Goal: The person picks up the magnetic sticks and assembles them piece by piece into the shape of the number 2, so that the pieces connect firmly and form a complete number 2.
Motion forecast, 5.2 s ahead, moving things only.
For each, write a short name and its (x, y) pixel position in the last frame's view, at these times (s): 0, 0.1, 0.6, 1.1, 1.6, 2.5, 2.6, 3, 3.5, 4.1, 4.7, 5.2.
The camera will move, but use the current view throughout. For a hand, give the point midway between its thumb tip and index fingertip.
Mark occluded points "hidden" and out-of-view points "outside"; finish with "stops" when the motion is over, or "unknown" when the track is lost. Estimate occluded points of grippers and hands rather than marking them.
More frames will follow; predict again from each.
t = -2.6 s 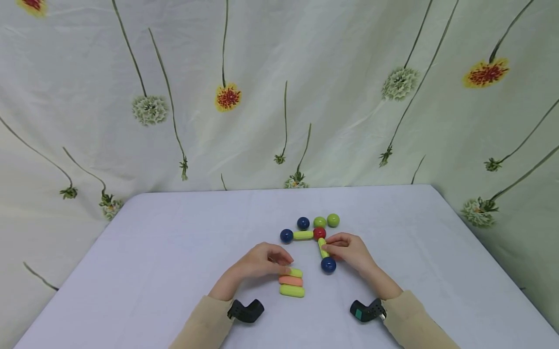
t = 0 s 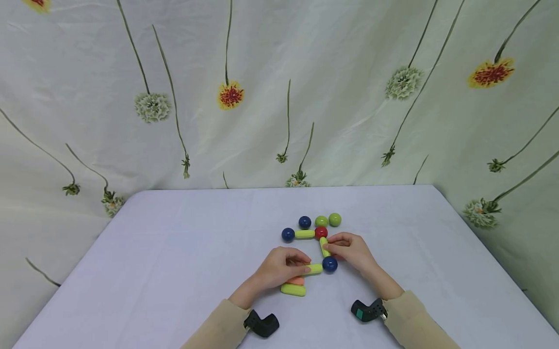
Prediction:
left hand: (300, 265) (300, 265) (300, 265) (299, 267) (298, 267) (297, 266) (297, 265) (297, 266) (295, 261) (287, 221) (296, 219) (294, 218)
right hand: (314, 243) (314, 243) (314, 243) (314, 243) (314, 243) (318, 262) (318, 263) stops

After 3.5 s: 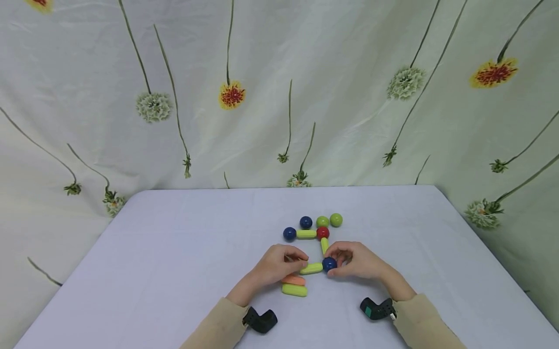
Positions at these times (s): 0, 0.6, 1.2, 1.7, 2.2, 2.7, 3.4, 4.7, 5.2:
dark blue magnetic ball: (306, 222) (306, 222) (306, 222) (305, 222) (295, 223) (295, 246) (291, 259) (292, 263) (292, 264)
left hand: (296, 261) (288, 221) (297, 219) (295, 218) (285, 221) (286, 243) (282, 255) (284, 260) (284, 260)

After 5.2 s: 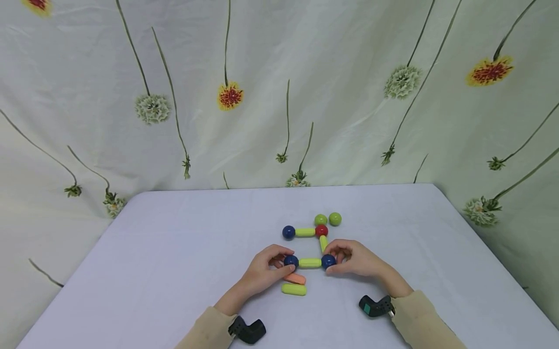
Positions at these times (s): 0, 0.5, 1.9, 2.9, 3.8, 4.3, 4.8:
orange magnetic stick: (294, 278) (294, 278) (294, 278) (293, 279) (294, 290) (298, 287) (304, 280)
yellow magnetic stick: (294, 289) (294, 289) (294, 289) (294, 289) (293, 302) stops
right hand: (314, 262) (314, 261) (297, 268) (285, 279) (288, 291) (290, 287) (295, 281)

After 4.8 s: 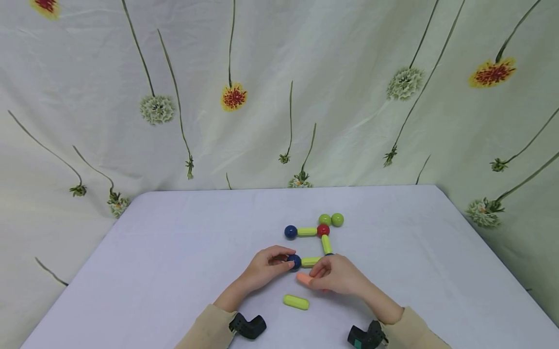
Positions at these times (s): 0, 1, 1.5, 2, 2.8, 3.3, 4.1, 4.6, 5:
orange magnetic stick: (307, 280) (305, 276) (304, 276) (303, 276) (302, 279) (297, 280) stops
right hand: (298, 281) (296, 278) (294, 278) (293, 278) (293, 278) (288, 283) (283, 283) (285, 283) (295, 269)

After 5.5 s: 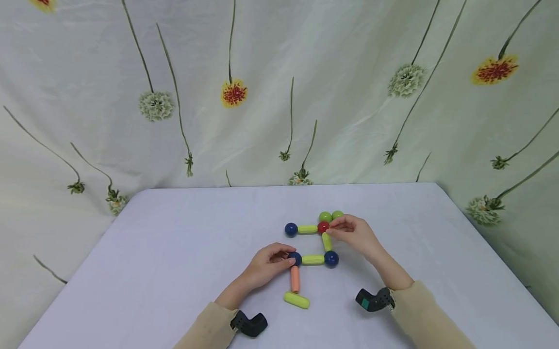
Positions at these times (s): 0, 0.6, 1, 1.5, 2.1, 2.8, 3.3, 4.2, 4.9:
green magnetic ball: (338, 215) (338, 215) (338, 216) (340, 217) (345, 220) (334, 235) (318, 260) (306, 289) (304, 296)
right hand: (317, 229) (328, 209) (324, 214) (326, 214) (333, 217) (321, 232) (306, 258) (294, 286) (289, 295)

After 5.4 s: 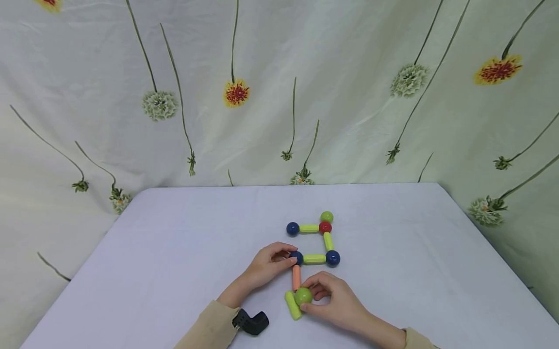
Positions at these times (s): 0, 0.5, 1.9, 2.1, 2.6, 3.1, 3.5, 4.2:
right hand: (290, 296) (288, 298) (283, 298) (284, 299) (286, 304) (285, 313) (282, 315) (281, 316)

